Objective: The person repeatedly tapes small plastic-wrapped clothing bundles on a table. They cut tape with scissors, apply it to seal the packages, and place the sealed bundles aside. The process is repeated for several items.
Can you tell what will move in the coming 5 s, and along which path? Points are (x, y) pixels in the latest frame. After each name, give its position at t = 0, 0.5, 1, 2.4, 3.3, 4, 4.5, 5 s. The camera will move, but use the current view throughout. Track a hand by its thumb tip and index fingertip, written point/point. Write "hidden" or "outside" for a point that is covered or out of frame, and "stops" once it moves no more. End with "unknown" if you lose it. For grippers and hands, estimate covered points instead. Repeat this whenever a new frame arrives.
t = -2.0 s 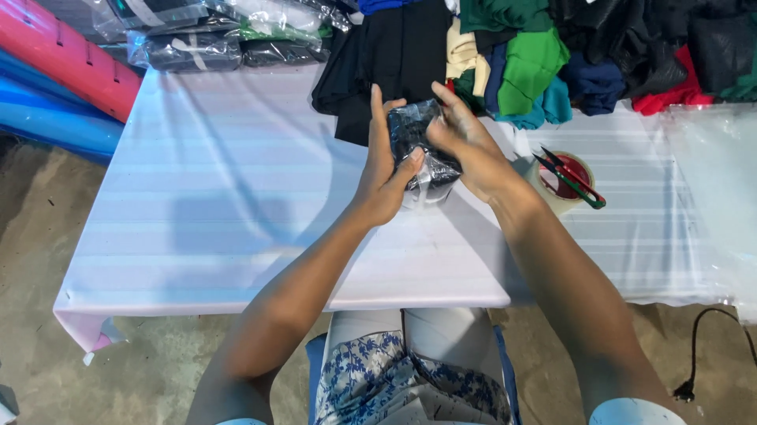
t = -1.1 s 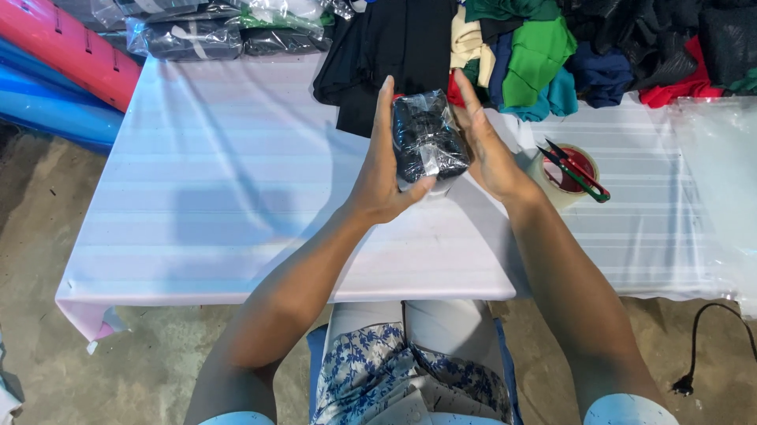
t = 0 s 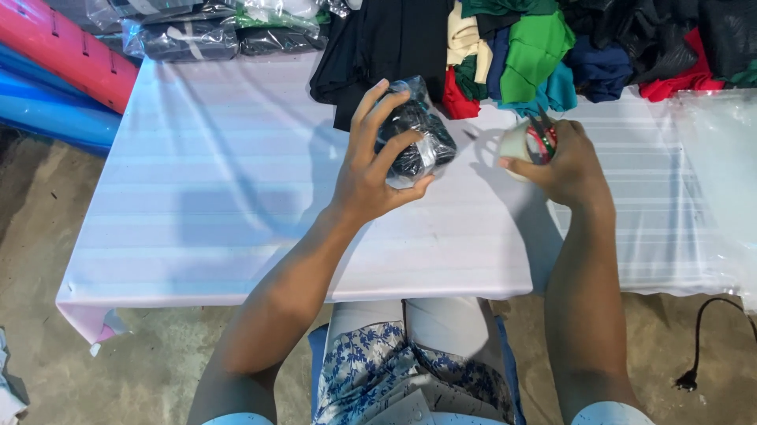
plastic-wrapped dark clothing bundle: (415, 132) (361, 128) (329, 129) stops
roll of clear tape: (525, 150) (494, 137) (463, 154) (444, 185) (441, 184) (442, 194) stops
red and green thread snips: (543, 133) (518, 134) (494, 141) (503, 142) (488, 136) (490, 140) (497, 148) (490, 144)
left hand: (438, 168)/(420, 138) (398, 168)/(409, 140) (389, 157)/(402, 95) (446, 200)/(431, 131) (447, 171)/(437, 149) (451, 190)/(434, 131) (445, 184)/(435, 126) (452, 191)/(432, 127)
right hand: (505, 163)/(540, 142) (467, 164)/(498, 119) (450, 181)/(474, 128) (457, 148)/(491, 156) (454, 135)/(479, 124) (447, 144)/(476, 140) (444, 143)/(487, 149) (441, 142)/(476, 148)

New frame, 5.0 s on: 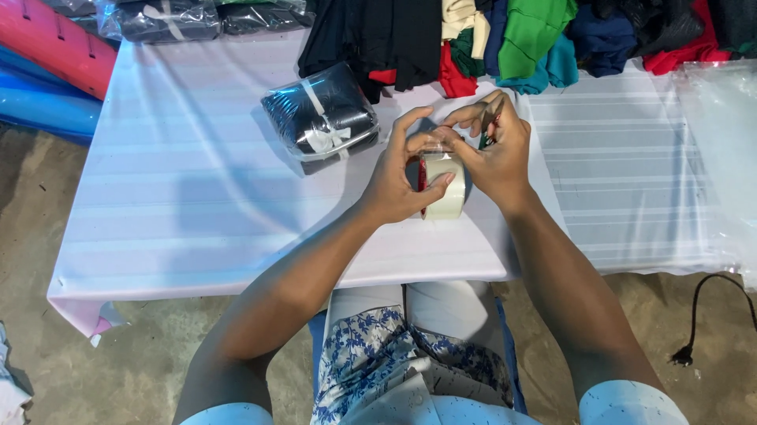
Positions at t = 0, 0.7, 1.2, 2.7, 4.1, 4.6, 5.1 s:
plastic-wrapped dark clothing bundle: (321, 113) (321, 113) (321, 113) (321, 113) (321, 113) (383, 108) (409, 122)
roll of clear tape: (441, 185) (428, 175) (428, 179) (428, 180) (490, 128) (496, 130) (512, 125)
red and green thread snips: (490, 125) (519, 114) (494, 141) (477, 142) (514, 106) (510, 117) (531, 137)
left hand: (450, 176)/(429, 108) (448, 173)/(416, 96) (449, 178)/(420, 97) (450, 184)/(426, 104) (388, 151)/(373, 55) (432, 155)/(350, 60) (433, 146)/(330, 74)
right hand: (438, 124)/(476, 130) (512, 92)/(506, 103) (485, 146)/(485, 141) (458, 150)/(470, 154) (489, 163)/(517, 117) (486, 144)/(522, 82) (424, 174)/(431, 93)

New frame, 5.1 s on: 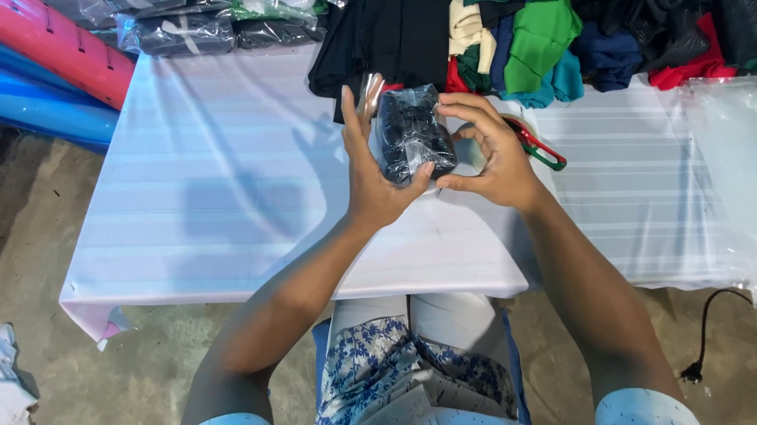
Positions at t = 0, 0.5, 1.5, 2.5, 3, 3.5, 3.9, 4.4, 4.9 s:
plastic-wrapped dark clothing bundle: (415, 135) (408, 141) (405, 136) (409, 136) (409, 135) (408, 134) (409, 135) (413, 136) (398, 133)
left hand: (438, 158)/(339, 89) (429, 166)/(366, 117) (429, 166)/(369, 92) (444, 171)/(404, 151) (443, 169)/(409, 134) (444, 169)/(408, 136) (443, 165)/(412, 130) (445, 168)/(392, 111) (354, 104)/(375, 97)
right hand: (429, 185)/(437, 107) (449, 126)/(437, 69) (416, 130)/(419, 117) (423, 135)/(423, 123) (428, 124)/(425, 121) (432, 117)/(430, 123) (439, 116)/(442, 122) (418, 115)/(420, 87) (453, 116)/(434, 83)

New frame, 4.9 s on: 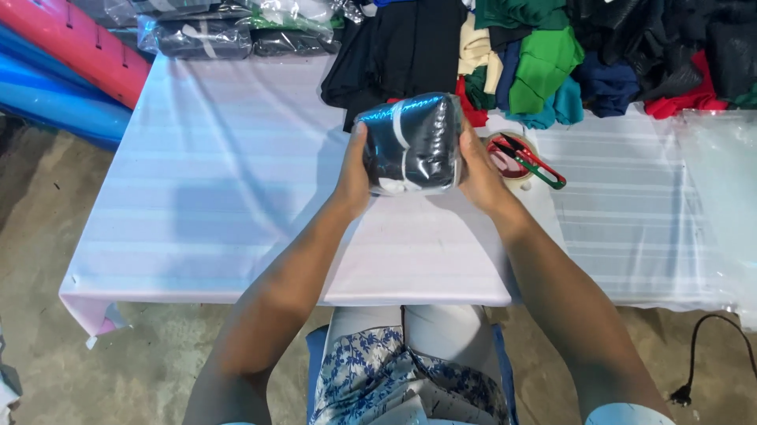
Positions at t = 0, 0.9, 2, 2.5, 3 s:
plastic-wrapped dark clothing bundle: (409, 144) (409, 165) (434, 162) (437, 145) (424, 143)
left hand: (371, 114)/(388, 109) (359, 117)/(386, 110) (426, 174)/(421, 112) (393, 145)/(402, 104) (394, 140)/(385, 109)
right hand: (462, 131)/(444, 99) (484, 146)/(430, 112) (471, 115)/(435, 123) (495, 129)/(484, 123) (476, 138)/(464, 120)

